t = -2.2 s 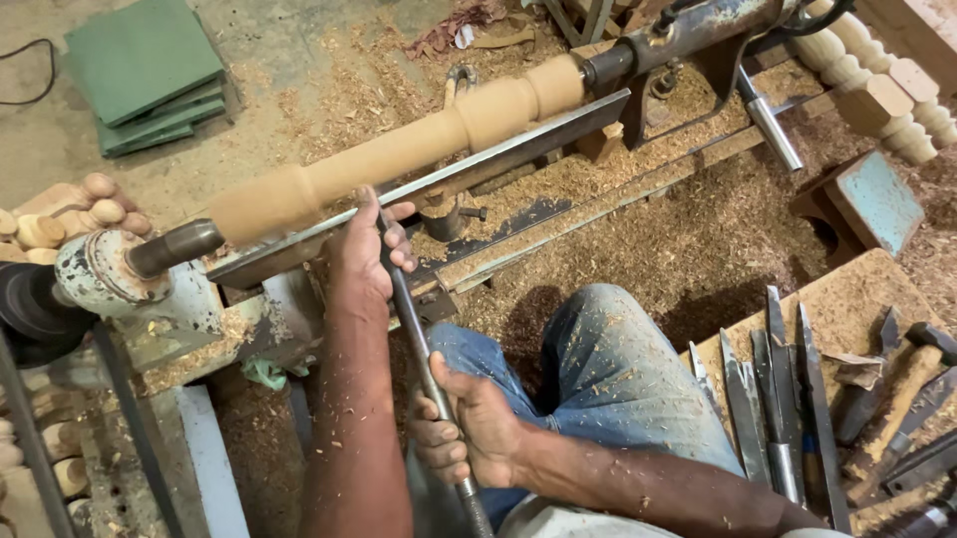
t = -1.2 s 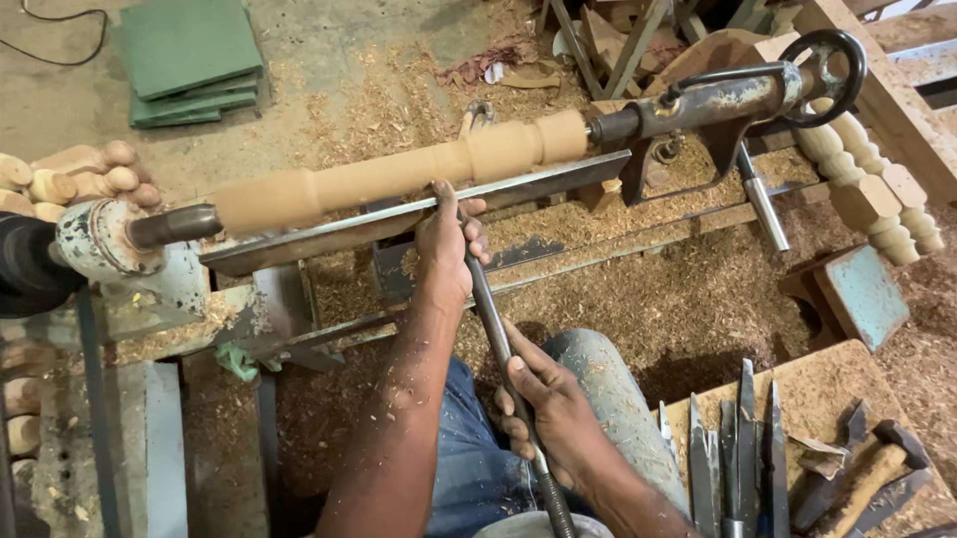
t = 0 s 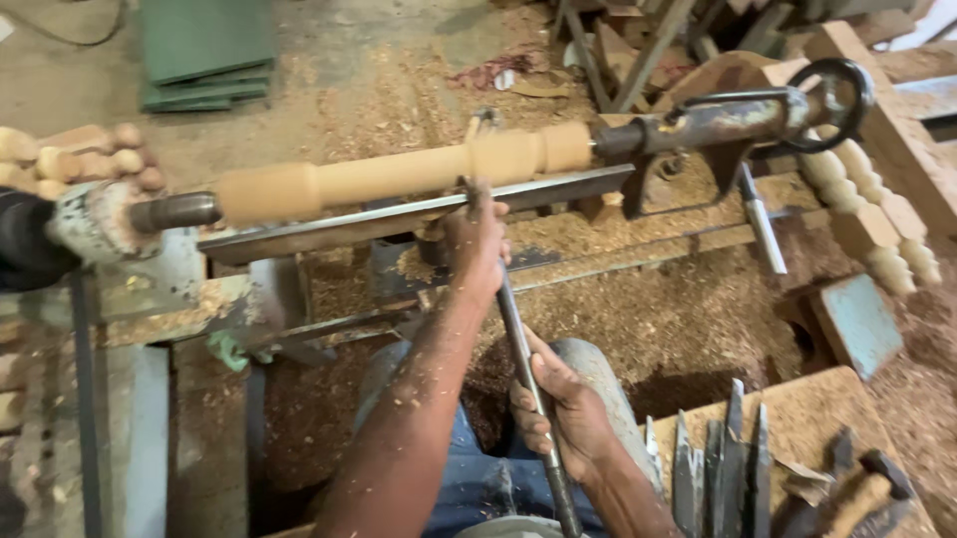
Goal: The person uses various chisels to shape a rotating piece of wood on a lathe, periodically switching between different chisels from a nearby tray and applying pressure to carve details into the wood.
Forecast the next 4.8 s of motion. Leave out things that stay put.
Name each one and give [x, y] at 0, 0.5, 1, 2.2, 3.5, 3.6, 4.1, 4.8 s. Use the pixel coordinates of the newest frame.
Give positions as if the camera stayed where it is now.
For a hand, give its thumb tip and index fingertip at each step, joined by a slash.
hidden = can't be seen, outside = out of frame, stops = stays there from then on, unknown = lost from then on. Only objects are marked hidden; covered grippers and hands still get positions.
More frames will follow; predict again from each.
long steel gouge with threaded end: [520, 356] [594, 343] [609, 339] [614, 328] [615, 328] [614, 329] [612, 332] [623, 326]
left hand: [482, 180]/[503, 215] [552, 188]/[562, 205] [557, 177]/[564, 198] [547, 177]/[556, 193] [550, 175]/[558, 191] [550, 171]/[562, 192] [564, 168]/[568, 187] [540, 177]/[549, 185]
right hand: [539, 357]/[516, 325] [610, 378]/[605, 335] [627, 367]/[617, 324] [633, 364]/[624, 319] [628, 359]/[625, 313] [626, 361]/[625, 317] [624, 362]/[623, 317] [635, 359]/[631, 312]

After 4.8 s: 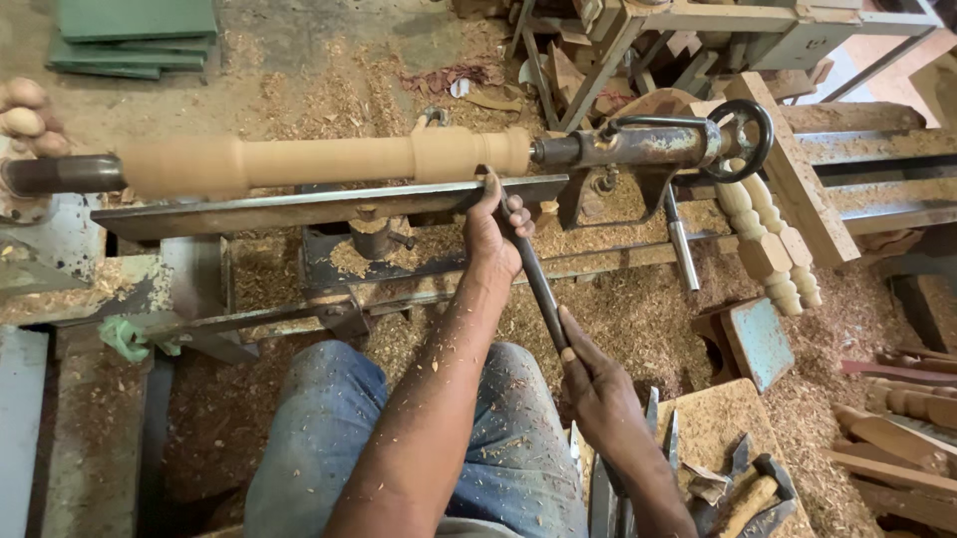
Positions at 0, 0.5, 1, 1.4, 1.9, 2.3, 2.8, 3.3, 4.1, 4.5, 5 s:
long steel gouge with threaded end: [555, 327] [556, 329] [552, 335] [555, 333] [551, 335] [558, 327] [553, 335] [569, 329] [568, 332] [578, 323] [574, 323]
left hand: [490, 176]/[498, 185] [495, 174]/[503, 194] [515, 176]/[517, 197] [523, 175]/[524, 198] [539, 173]/[535, 200] [516, 172]/[521, 194] [529, 172]/[525, 203] [520, 174]/[525, 196] [536, 168]/[534, 193] [513, 170]/[522, 189] [519, 172]/[525, 197]
right hand: [562, 359]/[563, 314] [563, 363]/[566, 318] [560, 365]/[560, 322] [561, 365]/[566, 322] [553, 367]/[560, 324] [570, 362]/[569, 322] [560, 365]/[564, 323] [581, 364]/[578, 318] [575, 359]/[578, 318] [588, 354]/[589, 311] [584, 360]/[585, 321]

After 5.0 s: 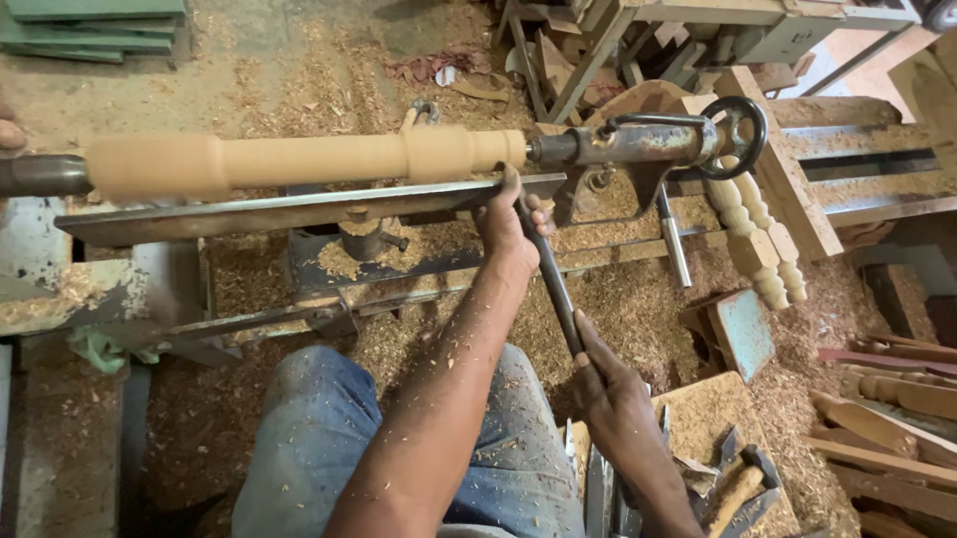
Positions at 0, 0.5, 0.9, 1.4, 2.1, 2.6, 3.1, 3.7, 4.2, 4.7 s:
long steel gouge with threaded end: [568, 324] [573, 326] [573, 326] [565, 326] [696, 519] outside [613, 530] [367, 389] [383, 386] [389, 385]
left hand: [512, 167]/[517, 194] [522, 168]/[525, 195] [527, 167]/[525, 189] [538, 156]/[538, 181] [573, 280]/[563, 269] [609, 266]/[600, 255] [456, 241]/[455, 237] [336, 173]/[379, 206] [364, 165]/[401, 206] [365, 165]/[400, 202]
right hand: [579, 362]/[580, 322] [581, 361]/[584, 319] [579, 360]/[583, 316] [571, 354]/[572, 311] outside outside unknown

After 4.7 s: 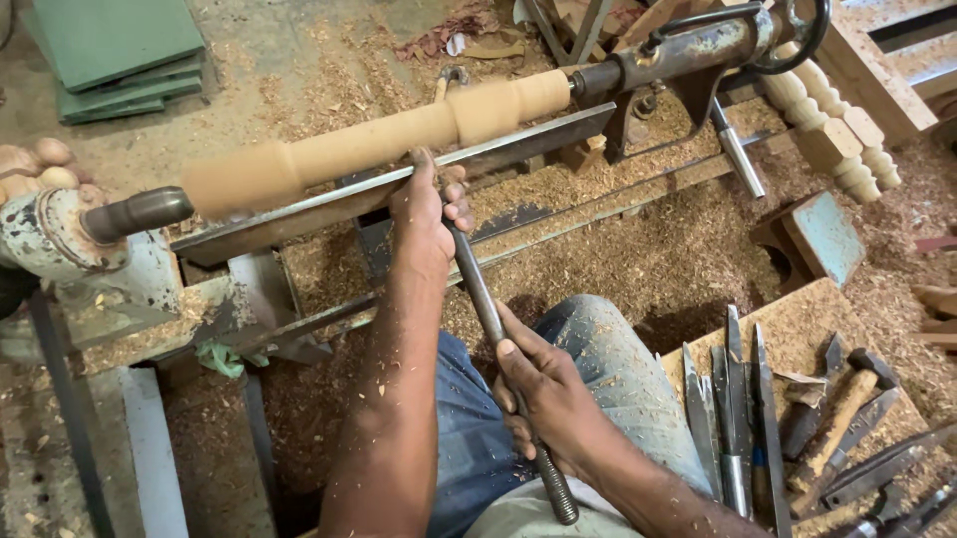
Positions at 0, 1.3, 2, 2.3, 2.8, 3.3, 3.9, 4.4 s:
long steel gouge with threaded end: [495, 332] [414, 355] [388, 361] [388, 356] [457, 342] [503, 320] [569, 327] [853, 480]
left hand: [418, 147]/[456, 173] [354, 162]/[391, 190] [340, 166]/[366, 187] [335, 165]/[381, 194] [409, 155]/[449, 183] [439, 140]/[479, 167] [471, 154]/[499, 185] [551, 183]/[555, 208]
right hand: [503, 345]/[491, 302] [406, 379]/[410, 326] [383, 388]/[395, 335] [384, 387]/[393, 332] [457, 361]/[460, 312] [515, 337]/[507, 290] [605, 364]/[586, 331] [836, 474]/[820, 478]

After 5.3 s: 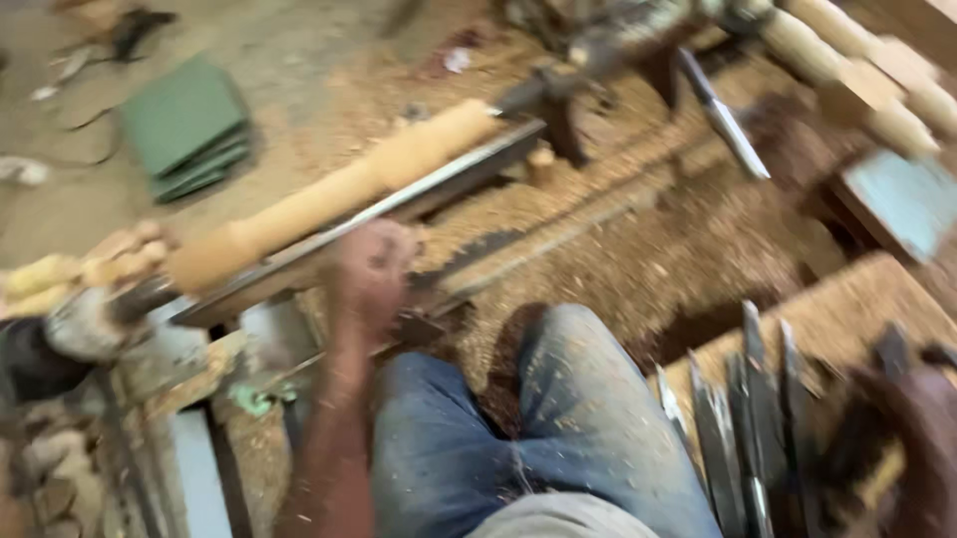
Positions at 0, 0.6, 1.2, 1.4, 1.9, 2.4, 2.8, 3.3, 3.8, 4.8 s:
wide flat chisel with dark handle: [894, 381] [739, 295] [474, 203] [481, 192] [486, 161] [482, 152] [483, 182] [369, 287] [335, 300] [319, 289]
left hand: [402, 237]/[399, 238] [625, 314]/[617, 302] [430, 183]/[447, 183] [431, 180]/[447, 179] [432, 174]/[447, 173] [429, 173]/[444, 173] [429, 177]/[441, 177] [381, 219]/[398, 222] [378, 220]/[396, 241] [385, 218]/[402, 228]
right hand: [858, 346]/[864, 352] [741, 312]/[736, 292] [491, 224]/[477, 198] [496, 205]/[482, 180] [498, 170]/[480, 160] [495, 162]/[478, 155] [496, 194]/[480, 175] [392, 273]/[378, 320] [364, 279]/[346, 315] [339, 275]/[323, 269]

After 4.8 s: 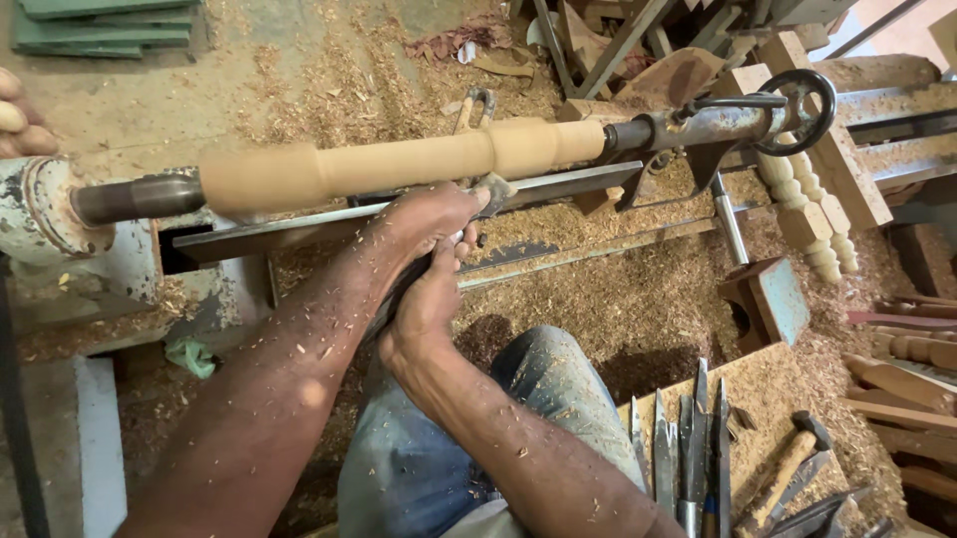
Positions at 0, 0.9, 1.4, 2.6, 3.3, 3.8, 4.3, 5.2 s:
wide flat chisel with dark handle: [437, 251] [520, 266] [522, 261] [524, 262] [485, 268] [423, 277] [398, 284] [385, 294]
left hand: [489, 196]/[492, 212] [493, 196]/[504, 200] [490, 190]/[501, 194] [486, 178]/[505, 195] [457, 192]/[469, 200] [401, 192]/[420, 205] [381, 200]/[399, 211] [371, 211]/[390, 216]
right hand: [448, 241]/[415, 225] [545, 284]/[533, 240] [552, 269]/[532, 230] [546, 267]/[531, 230] [498, 279]/[490, 239] [427, 295]/[429, 248] [398, 305]/[403, 258] [380, 315]/[390, 264]

